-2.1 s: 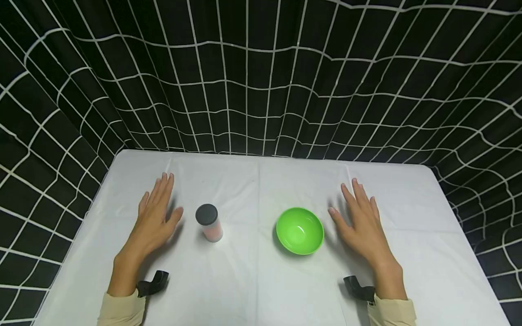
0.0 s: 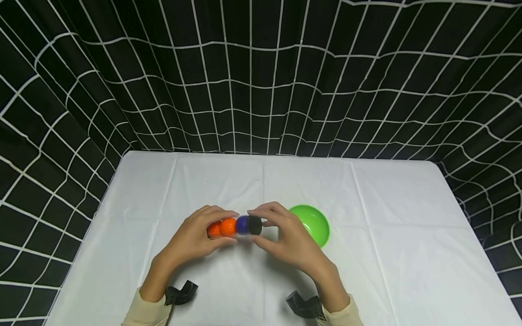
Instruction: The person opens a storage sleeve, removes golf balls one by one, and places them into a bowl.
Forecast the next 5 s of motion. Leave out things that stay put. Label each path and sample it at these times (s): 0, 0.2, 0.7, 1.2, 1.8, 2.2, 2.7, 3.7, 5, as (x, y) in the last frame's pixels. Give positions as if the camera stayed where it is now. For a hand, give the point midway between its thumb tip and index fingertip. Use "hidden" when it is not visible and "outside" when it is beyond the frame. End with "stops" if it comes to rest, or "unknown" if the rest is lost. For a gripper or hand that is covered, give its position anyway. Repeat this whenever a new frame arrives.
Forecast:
clear plastic tube: (232, 226) (233, 226) (231, 231) (228, 229) (225, 230) (220, 222) (216, 222) (215, 220) (218, 216)
dark gray round cap: (254, 225) (255, 225) (253, 233) (252, 230) (248, 233) (260, 214) (245, 228) (248, 237) (250, 237)
blue golf ball: (242, 225) (242, 225) (241, 231) (239, 228) (235, 231) (231, 220) (227, 220) (226, 218) (232, 217)
orange golf ball: (228, 226) (228, 226) (226, 231) (222, 229) (219, 230) (214, 223) (210, 222) (208, 221) (213, 216)
orange golf ball: (214, 230) (214, 230) (212, 233) (208, 232) (205, 232) (200, 228) (196, 228) (194, 226) hidden
left hand: (251, 223) (250, 223) (248, 226) (246, 224) (242, 223) (238, 219) (235, 218) (233, 217) (233, 212)

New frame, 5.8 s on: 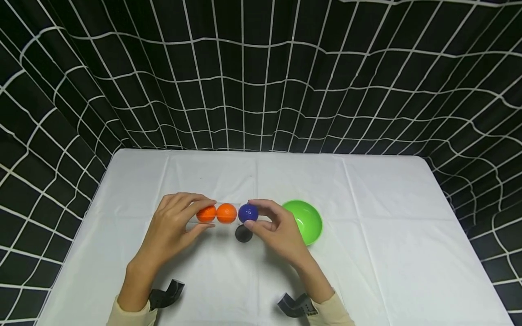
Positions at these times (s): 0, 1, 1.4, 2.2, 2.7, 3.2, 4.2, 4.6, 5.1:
blue golf ball: (248, 214) (292, 207) (299, 210) (299, 215) (294, 221) stops
orange golf ball: (227, 214) (210, 214) (213, 215) (213, 216) (213, 216) (214, 216) (248, 219) (261, 211) (286, 218)
orange golf ball: (206, 214) (195, 218) (196, 218) (196, 220) (197, 219) (198, 220) (226, 216) (203, 216) (195, 218)
right hand: (260, 210) (298, 203) (304, 207) (302, 208) (297, 206) (280, 207) (258, 214) (271, 209) (293, 214)

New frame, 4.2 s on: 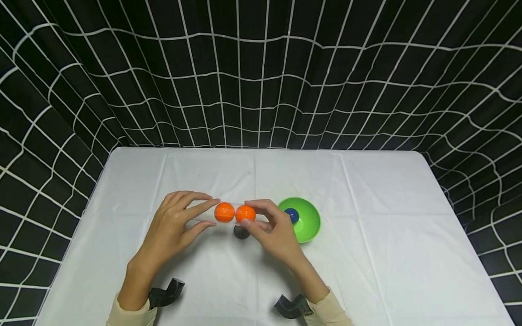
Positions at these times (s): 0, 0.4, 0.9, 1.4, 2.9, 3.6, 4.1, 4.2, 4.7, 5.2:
orange golf ball: (245, 215) (257, 207) (283, 214) (296, 216) (296, 228) stops
orange golf ball: (224, 213) (201, 212) (193, 215) (194, 215) (195, 217) (203, 210) (233, 212) (239, 214) (251, 212) (276, 206)
right hand: (256, 210) (269, 205) (290, 210) (302, 213) (280, 205) (261, 209) (259, 208) (259, 209) (265, 207) (285, 203)

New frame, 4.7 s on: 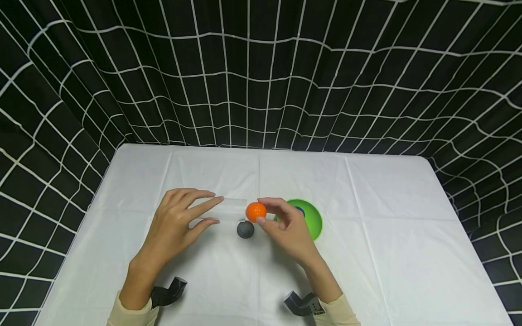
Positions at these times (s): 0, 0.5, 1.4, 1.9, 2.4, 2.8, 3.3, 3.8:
clear plastic tube: (218, 209) (215, 206) (216, 206) (217, 206) (212, 204) (207, 207) (205, 210) (203, 210)
orange golf ball: (256, 212) (281, 207) (287, 217) (288, 225) stops
right hand: (269, 208) (290, 204) (294, 214) (300, 206) (307, 200) stops

